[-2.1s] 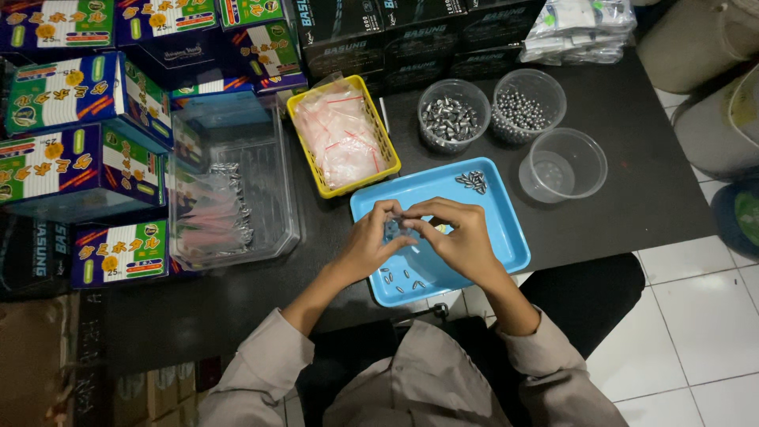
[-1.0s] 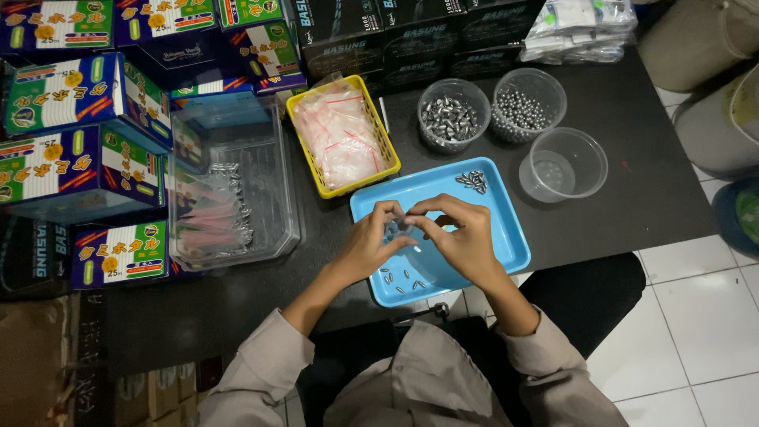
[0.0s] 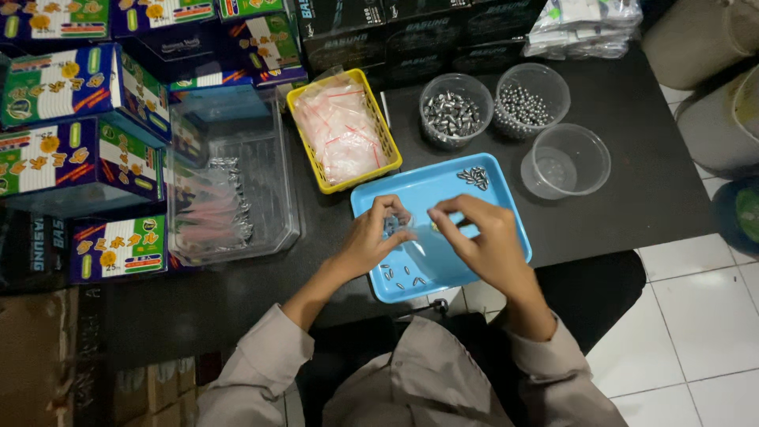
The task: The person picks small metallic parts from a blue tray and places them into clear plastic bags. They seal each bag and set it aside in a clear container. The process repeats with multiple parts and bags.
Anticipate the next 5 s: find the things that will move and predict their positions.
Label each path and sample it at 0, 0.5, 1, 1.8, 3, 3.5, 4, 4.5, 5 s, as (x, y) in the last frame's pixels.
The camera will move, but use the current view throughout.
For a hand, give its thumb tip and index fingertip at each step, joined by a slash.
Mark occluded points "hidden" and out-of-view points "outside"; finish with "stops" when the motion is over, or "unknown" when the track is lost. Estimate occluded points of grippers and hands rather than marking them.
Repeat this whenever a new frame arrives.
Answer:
few loose metal sinkers: (402, 276) (402, 276) (417, 287) (404, 218) (384, 279) (385, 286) (386, 293) (388, 284) (394, 295)
right hand: (432, 213)/(430, 214) (436, 286)/(407, 278) (416, 298)/(415, 296) (409, 217)/(403, 217) (401, 211)/(400, 204) (395, 286)/(368, 274) (386, 309)/(389, 302) (388, 309)/(386, 291) (393, 301)/(392, 301)

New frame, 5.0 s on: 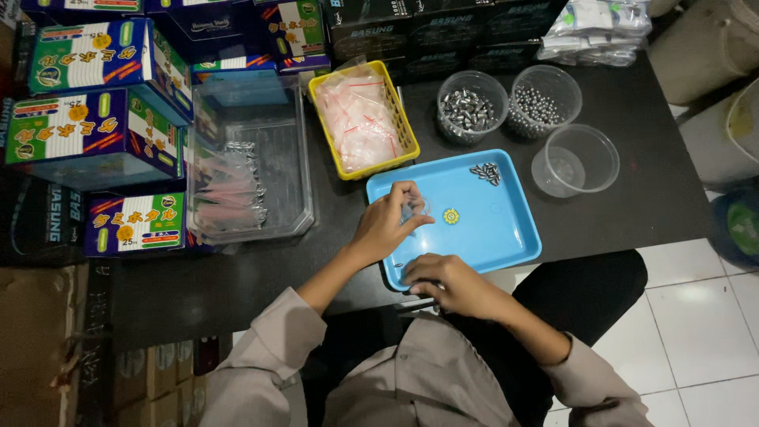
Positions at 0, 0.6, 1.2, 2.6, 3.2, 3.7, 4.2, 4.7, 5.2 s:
small clear zip bag: (412, 210) (412, 213) (411, 212) (408, 213) (411, 210) (412, 211) (431, 246) stops
few loose metal sinkers: (408, 282) (437, 230) (417, 205) hidden hidden hidden hidden hidden hidden
left hand: (432, 219)/(416, 194) (430, 218)/(417, 196) (427, 217)/(415, 197) (433, 219)/(415, 197) (425, 217)/(414, 198) (422, 209)/(424, 195) (436, 235)/(442, 235) (436, 237)/(437, 237) (435, 233)/(436, 235)
right hand: (408, 288)/(406, 288) (439, 233)/(436, 235) (422, 206)/(417, 197) (409, 271)/(402, 265) (427, 204)/(423, 197) (437, 208)/(431, 208) (456, 235)/(459, 242) (451, 235)/(448, 236) (448, 233)/(456, 236)

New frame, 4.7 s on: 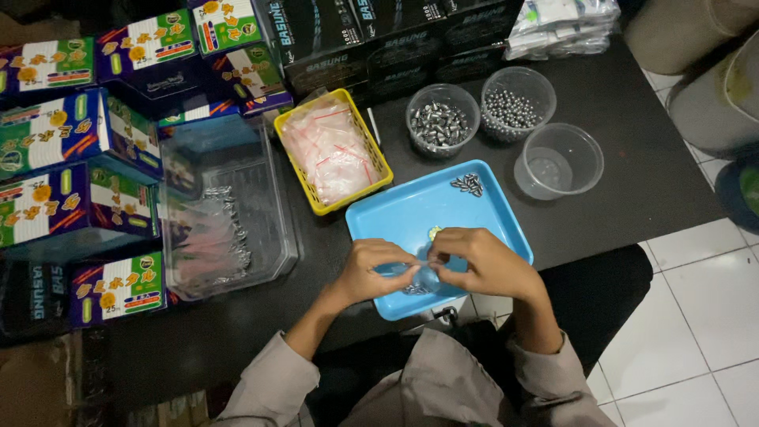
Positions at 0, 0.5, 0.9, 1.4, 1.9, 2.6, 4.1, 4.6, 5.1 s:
small clear zip bag: (417, 278) (415, 274) (420, 274) (418, 285) (229, 231) (208, 191) (205, 225) (213, 223) (218, 215)
left hand: (419, 267)/(419, 267) (417, 262)/(418, 265) (413, 264)/(415, 270) (398, 277)/(387, 283) (206, 215)/(210, 219) (184, 206)/(196, 211) (240, 290)/(200, 231) (225, 255)/(210, 219) (211, 244)/(214, 226)
right hand: (432, 265)/(429, 266) (428, 265)/(436, 267) (432, 258)/(440, 265) (425, 277)/(427, 283) (233, 190)/(239, 183) (189, 181)/(197, 180) (231, 214)/(184, 215) (226, 221)/(214, 218) (350, 181)/(338, 168)

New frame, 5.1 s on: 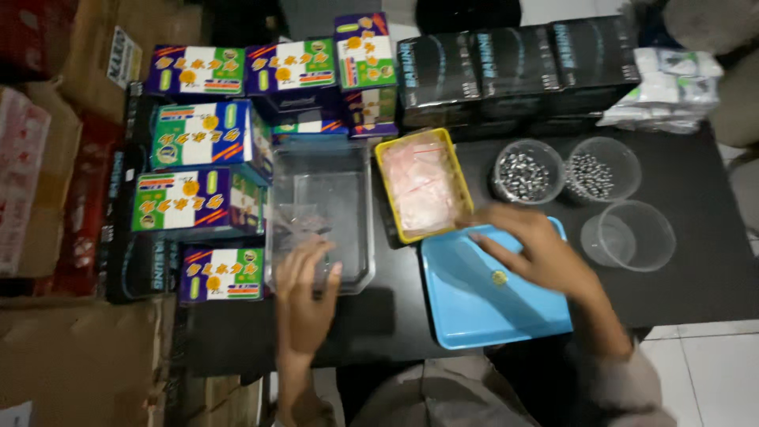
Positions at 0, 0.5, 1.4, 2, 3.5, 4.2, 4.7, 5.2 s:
small clear zip bag: hidden hidden (480, 256) (478, 290) (479, 298) (468, 294) (447, 281) (456, 279)
pile of small metal sinkers: (534, 238) (534, 238) (534, 238) (538, 224) (493, 266) (462, 300) (446, 306) (459, 314)
left hand: (335, 266)/(336, 247) (418, 221)/(414, 193) (479, 263)/(474, 276) (485, 285)/(475, 296) (483, 287)/(469, 305) (463, 278)/(454, 296) (437, 260)/(432, 281) (448, 261)/(444, 282)
right hand: (474, 241)/(462, 225) (501, 301)/(488, 289) (555, 267)/(552, 244) (518, 236)/(526, 224) (502, 279)/(495, 247) (471, 299)/(462, 261) (454, 313)/(438, 287) (502, 288)/(465, 268)

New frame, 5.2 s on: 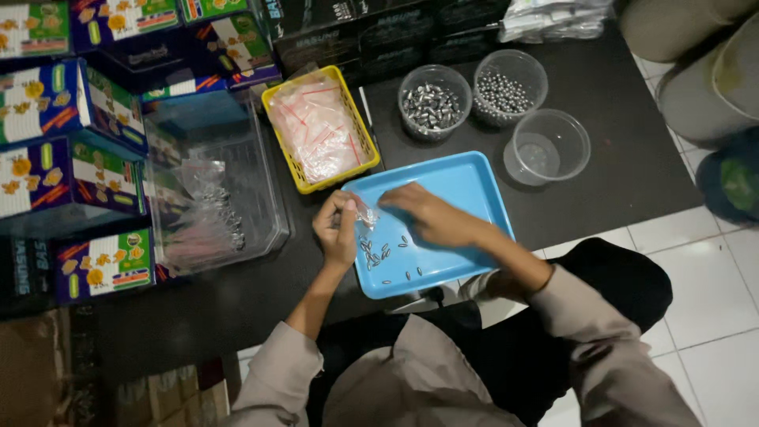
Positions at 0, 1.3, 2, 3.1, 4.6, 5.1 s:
small clear zip bag: (364, 215) (372, 211) (374, 214) (428, 234) (415, 223) (410, 233)
pile of small metal sinkers: (378, 254) (382, 277) (388, 280) stops
left hand: (351, 196)/(353, 221) (363, 194)/(364, 216) (363, 198)/(361, 218) (403, 237)/(403, 216) (411, 223)/(417, 207) (412, 222)/(411, 223)
right hand: (420, 218)/(376, 203) (398, 277)/(373, 260) (423, 248)/(404, 241) (435, 231)/(439, 235) (425, 229)/(420, 216) (421, 233)/(421, 230)

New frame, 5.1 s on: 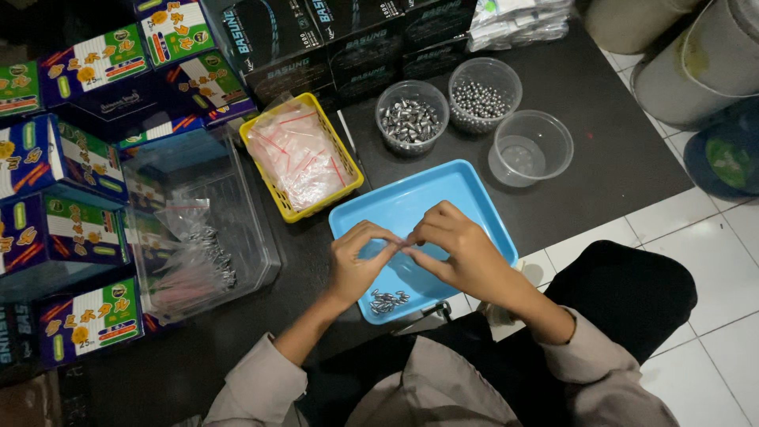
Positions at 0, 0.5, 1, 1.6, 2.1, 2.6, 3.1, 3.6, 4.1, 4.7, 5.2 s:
small clear zip bag: (400, 251) (390, 249) (389, 257) (392, 266) (388, 256) (381, 241) (377, 238) (378, 240) (389, 247) stops
left hand: (401, 239)/(399, 241) (405, 256)/(409, 229) (405, 254)/(419, 235) (411, 284)/(420, 248) (414, 270)/(419, 241) (404, 254)/(389, 226) (399, 246)/(388, 226) (399, 247)/(388, 228) (408, 257)/(400, 233) stops
right hand: (410, 250)/(409, 247) (418, 250)/(406, 247) (404, 270)/(405, 268) (414, 292)/(406, 286) (413, 273)/(397, 268) (413, 285)/(399, 261) (379, 310)/(369, 293) (392, 293)/(385, 297) (396, 241)/(388, 241) stops

